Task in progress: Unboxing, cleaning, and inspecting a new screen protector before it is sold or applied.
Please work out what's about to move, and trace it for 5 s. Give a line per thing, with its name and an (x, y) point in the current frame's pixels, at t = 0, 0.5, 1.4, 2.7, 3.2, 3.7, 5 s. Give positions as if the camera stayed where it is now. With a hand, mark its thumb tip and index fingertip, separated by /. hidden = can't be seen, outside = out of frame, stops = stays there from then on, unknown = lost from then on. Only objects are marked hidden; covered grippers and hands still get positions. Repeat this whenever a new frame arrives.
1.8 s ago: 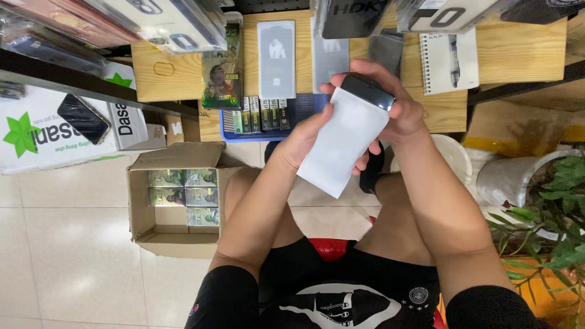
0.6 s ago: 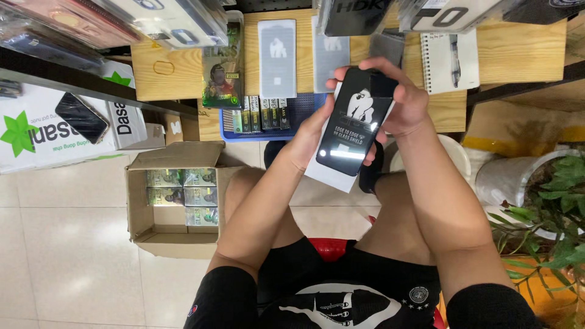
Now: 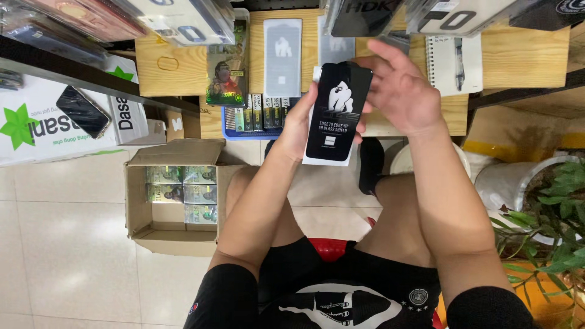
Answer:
black screen protector with gorilla print: (338, 111) (335, 110) (291, 82) (302, 87) (323, 102) (331, 109) (322, 102)
white paper sleeve: (324, 162) (325, 159) (284, 140) (288, 144) (306, 153) (309, 154) (321, 153)
left hand: (314, 83)/(363, 90) (313, 82)/(358, 97) (256, 60)/(319, 57) (272, 63)/(307, 41) (298, 73)/(341, 70) (312, 81)/(344, 81) (295, 71)/(338, 66)
right hand: (395, 88)/(366, 48) (354, 113)/(357, 61) (292, 168)/(282, 134) (291, 169)/(278, 134) (319, 140)/(302, 93) (331, 124)/(333, 65) (360, 110)/(346, 64)

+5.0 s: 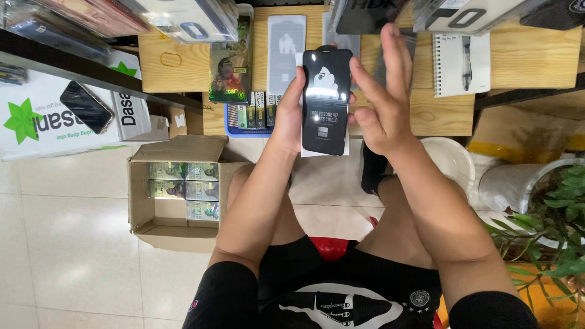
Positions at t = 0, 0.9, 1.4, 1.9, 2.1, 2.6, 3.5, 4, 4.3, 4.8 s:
black screen protector with gorilla print: (325, 101) (294, 76) (290, 76) (296, 77) (302, 79) (296, 77) (310, 79) (347, 107) (350, 115) (338, 105)
white paper sleeve: (324, 152) (306, 131) (305, 124) (307, 124) (302, 122) (307, 123) (299, 106) (330, 110) (335, 115) (322, 105)
left hand: (299, 68)/(343, 64) (263, 56)/(309, 40) (256, 55)/(273, 28) (262, 55)/(278, 31) (268, 56)/(281, 32) (259, 54)/(278, 31) (283, 57)/(287, 32) (329, 79)/(344, 54) (356, 96)/(354, 60) (340, 83)/(337, 53)
right hand: (364, 109)/(351, 62) (345, 143)/(319, 106) (343, 142)/(322, 109) (331, 154)/(313, 117) (324, 162)/(305, 125) (342, 147)/(322, 111) (332, 159)/(311, 123) (365, 117)/(336, 82) (365, 100)/(352, 60) (330, 127)/(346, 56)

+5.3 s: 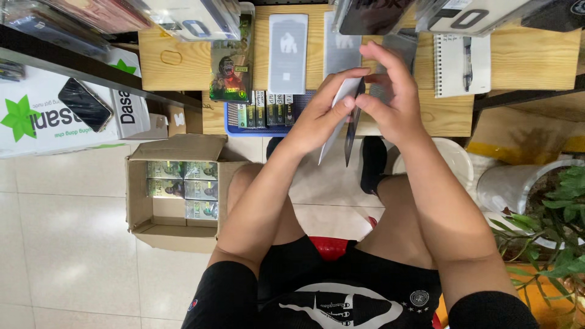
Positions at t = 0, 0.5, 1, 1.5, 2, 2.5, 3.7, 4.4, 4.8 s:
black screen protector with gorilla print: (353, 121) (356, 120) (361, 114) (344, 102) (350, 88) (400, 68) (377, 71) stops
white paper sleeve: (336, 119) (351, 102) (355, 97) (330, 84) (316, 99) (304, 93) (318, 95) stops
left hand: (353, 98)/(366, 72) (374, 124)/(363, 60) (374, 124)/(359, 56) (357, 95)/(331, 42) (319, 76)/(315, 41) (298, 74)/(299, 33) (314, 82)/(320, 40) (315, 82)/(324, 46) (316, 83)/(325, 52)
right hand: (355, 96)/(369, 47) (373, 77)/(374, 41) (380, 65)/(373, 48) (353, 99)/(354, 51) (361, 85)/(347, 61) (435, 68)/(393, 50) (408, 66)/(368, 52) (410, 69)/(371, 52) (410, 71)/(371, 54)

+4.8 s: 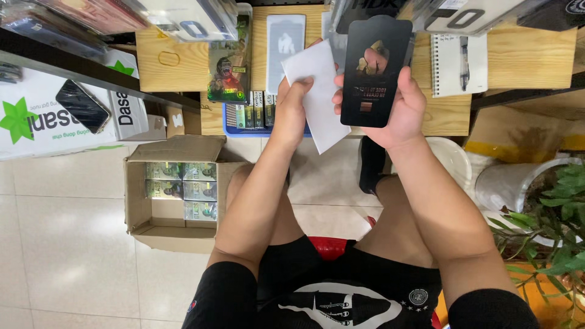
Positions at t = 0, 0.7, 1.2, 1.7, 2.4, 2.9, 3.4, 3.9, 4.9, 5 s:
black screen protector with gorilla print: (376, 71) (373, 71) (372, 69) (372, 69) (372, 70) (375, 70) (375, 71) (374, 74) (328, 84) (329, 85)
white paper sleeve: (316, 96) (319, 97) (319, 97) (319, 97) (318, 96) (319, 97) (319, 96) (320, 96) (308, 73) (307, 73)
left hand: (313, 83)/(322, 53) (316, 84)/(328, 52) (315, 83)/(327, 53) (311, 82)/(323, 74) (315, 82)/(330, 72) (313, 81)/(325, 73) (312, 81)/(324, 74) (311, 81)/(322, 77) (309, 83)/(318, 38) (313, 83)/(321, 39)
right hand: (406, 71)/(367, 54) (404, 67)/(364, 52) (403, 64)/(365, 53) (403, 63)/(367, 59) (402, 68)/(364, 51) (405, 68)/(366, 52) (404, 69)/(365, 53) (405, 71)/(366, 54) (317, 112)/(346, 63) (318, 114)/(345, 66)

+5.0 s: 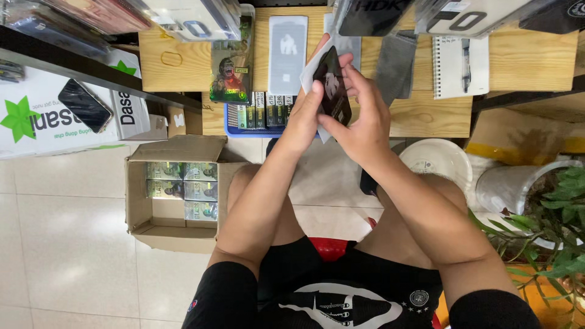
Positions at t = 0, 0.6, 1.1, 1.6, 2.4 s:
black screen protector with gorilla print: (333, 87) (307, 92) (309, 95) stops
white paper sleeve: (311, 75) (302, 132) (303, 135) stops
gray cleaning cloth: (395, 68) (395, 68) (390, 73) (387, 71) (381, 72)
left hand: (317, 84)/(325, 40) (274, 63)/(322, 58) (279, 65)/(319, 60) (284, 65)/(322, 60) (286, 66)/(322, 61)
right hand: (320, 115)/(349, 68) (369, 72)/(368, 62) (399, 66)/(413, 52) (390, 58)/(405, 33) (384, 69)/(406, 48)

